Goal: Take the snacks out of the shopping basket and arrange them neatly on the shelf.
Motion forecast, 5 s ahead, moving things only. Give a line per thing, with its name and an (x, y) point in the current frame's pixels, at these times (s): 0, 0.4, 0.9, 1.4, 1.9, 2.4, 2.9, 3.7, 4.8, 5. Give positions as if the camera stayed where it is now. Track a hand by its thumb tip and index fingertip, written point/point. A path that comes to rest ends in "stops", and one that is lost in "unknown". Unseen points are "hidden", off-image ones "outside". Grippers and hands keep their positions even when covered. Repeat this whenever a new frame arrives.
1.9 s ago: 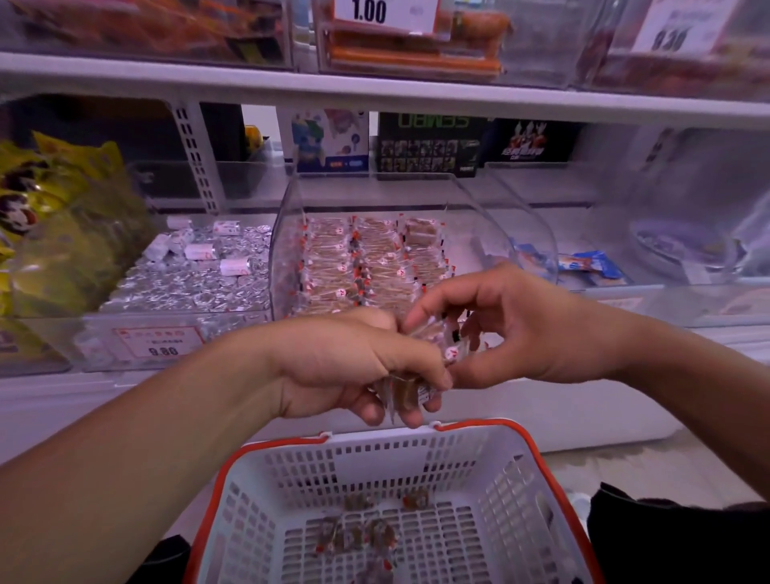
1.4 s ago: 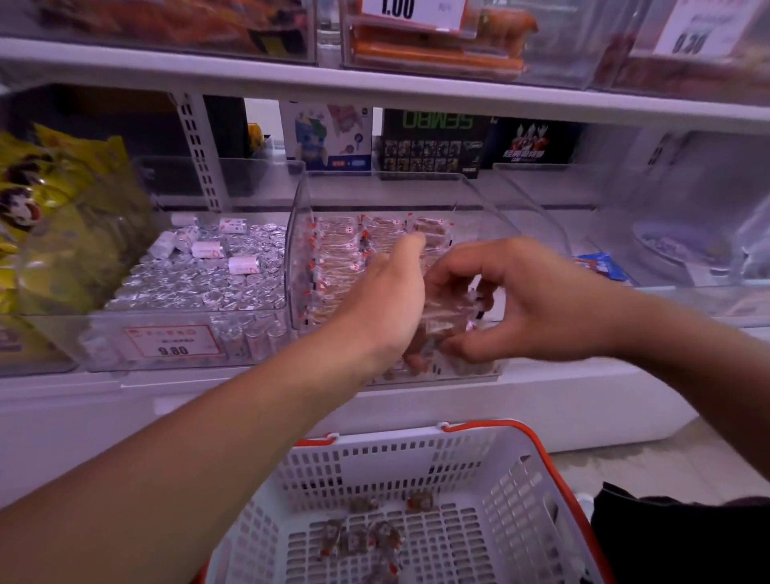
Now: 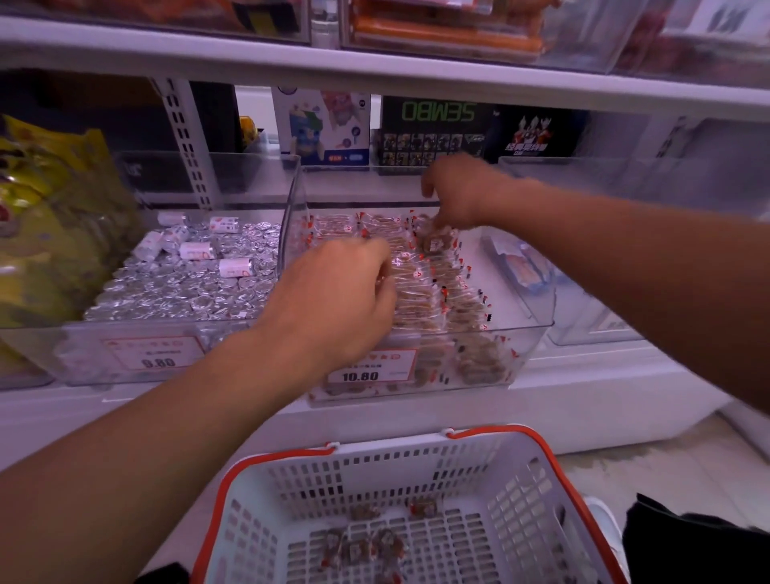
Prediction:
bunch of clear-wrapped brown snacks: (361, 548) (361, 548) (352, 549) (388, 567) (395, 561) (416, 487) (436, 372) (484, 371) (435, 234) (433, 243)
left hand: (395, 265)/(389, 271) (363, 536)/(348, 524) (351, 546)/(305, 528) outside/(353, 541) (367, 544)/(373, 568) (442, 529)/(439, 537) (472, 341)/(484, 375) (486, 440)/(466, 351) (387, 269)/(388, 259) (388, 270)/(387, 261)
right hand: (437, 224)/(437, 202) (406, 501)/(408, 477) outside/(367, 538) (394, 577)/(401, 545) (408, 527)/(420, 538) (428, 464)/(430, 460) (486, 380)/(449, 316) (480, 413)/(446, 362) (442, 257)/(439, 231) (422, 258)/(442, 239)

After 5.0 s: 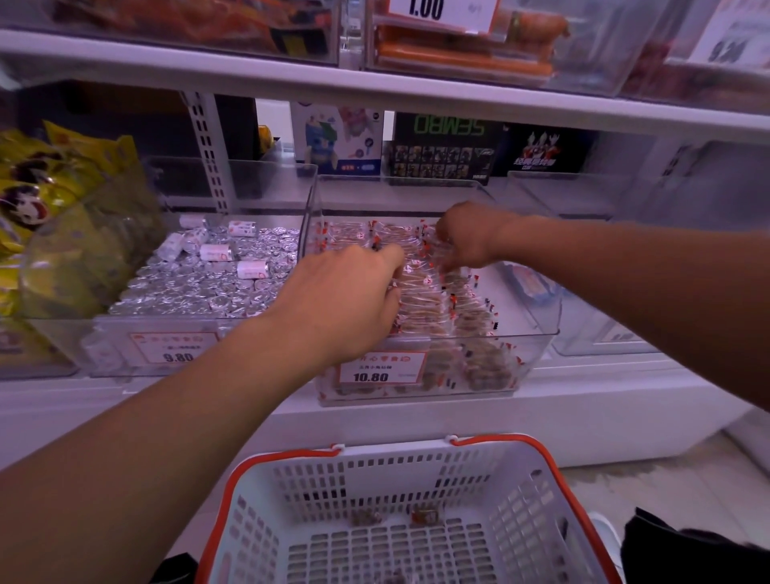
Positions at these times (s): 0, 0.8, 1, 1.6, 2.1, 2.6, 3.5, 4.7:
bunch of clear-wrapped brown snacks: hidden hidden outside outside outside outside (397, 541) (451, 357)
left hand: (401, 277)/(400, 268) (449, 327)/(414, 359) (413, 505)/(392, 506) outside outside (357, 571)/outside (383, 498)/(358, 505) (411, 304)/(464, 325)
right hand: (432, 267)/(452, 249) (512, 222)/(493, 216) (451, 475)/(447, 456) (387, 565)/(425, 516) outside/(394, 565) (390, 569)/(395, 580) (423, 546)/(416, 526) (468, 345)/(471, 312)

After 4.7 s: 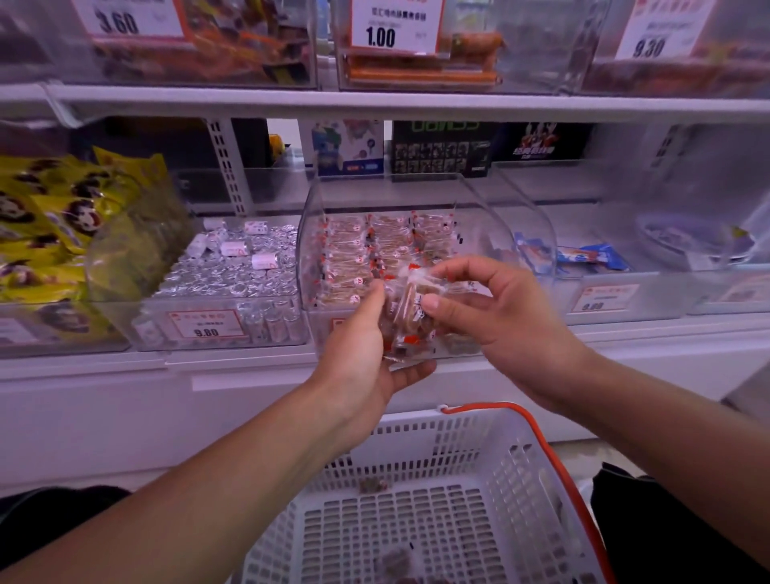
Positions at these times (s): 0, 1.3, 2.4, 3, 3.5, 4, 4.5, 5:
bunch of clear-wrapped brown snacks: (411, 315) (447, 268) (438, 250) (439, 257) stops
left hand: (381, 276)/(427, 292) (385, 275)/(384, 278) (388, 274)/(385, 272) (401, 391)/(382, 404) outside outside/(378, 583) outside outside
right hand: (425, 306)/(428, 280) (460, 282)/(439, 267) (441, 266)/(440, 243) (442, 325)/(450, 345) outside outside outside outside

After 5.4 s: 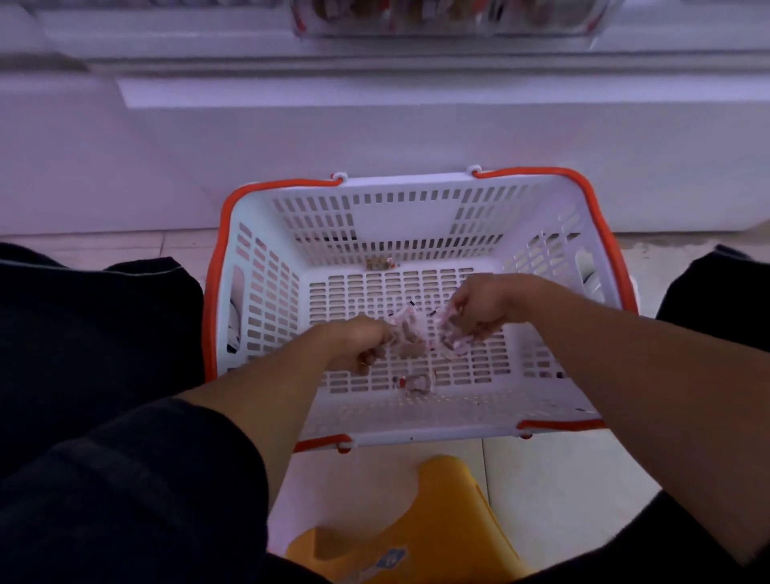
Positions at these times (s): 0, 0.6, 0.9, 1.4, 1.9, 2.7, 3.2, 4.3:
bunch of clear-wrapped brown snacks: (427, 334) (380, 348) (378, 339) (420, 159) hidden outside outside outside
left hand: (386, 335)/(388, 345) (385, 337)/(385, 348) (383, 333)/(385, 337) (461, 197)/(464, 197) outside outside outside outside
right hand: (463, 337)/(453, 328) (403, 356)/(398, 339) (415, 390)/(401, 355) (445, 213)/(449, 184) outside outside outside outside

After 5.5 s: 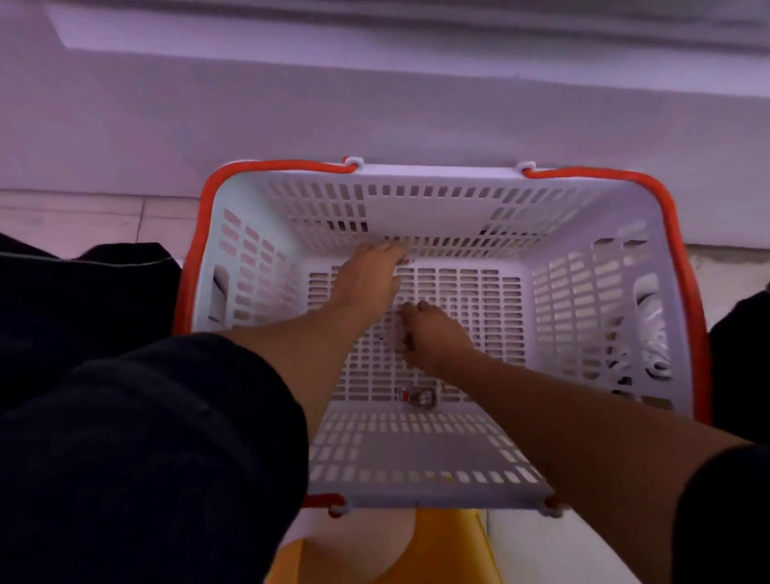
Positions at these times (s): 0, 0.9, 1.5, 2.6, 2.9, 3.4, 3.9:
bunch of clear-wrapped brown snacks: (401, 334) (423, 385) (465, 347) hidden hidden hidden hidden
small clear-wrapped brown snack: (397, 256) (396, 275) (417, 295) hidden hidden hidden hidden
left hand: (393, 274)/(404, 248) (366, 291)/(376, 272) (422, 307)/(403, 297) unknown
right hand: (403, 351)/(409, 320) (418, 407)/(417, 385) (448, 357)/(450, 347) unknown

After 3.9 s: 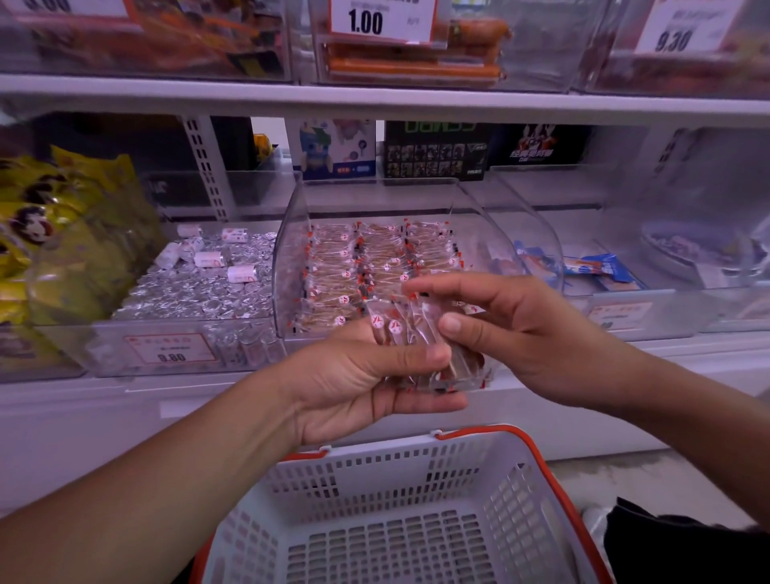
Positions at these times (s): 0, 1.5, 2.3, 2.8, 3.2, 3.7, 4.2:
bunch of clear-wrapped brown snacks: (421, 343) (469, 244) (453, 303) (455, 308) (436, 280) stops
left hand: (463, 379)/(476, 330) (379, 195)/(392, 233) (403, 238)/(401, 268) (408, 251)/(399, 287) (343, 358)/(339, 336) (349, 317)/(361, 295) (340, 334)/(354, 303)
right hand: (441, 325)/(408, 291) (479, 266)/(463, 237) (451, 323)/(445, 294) (454, 314)/(457, 309) (459, 362)/(459, 338) (479, 290)/(458, 288) (470, 305)/(449, 304)

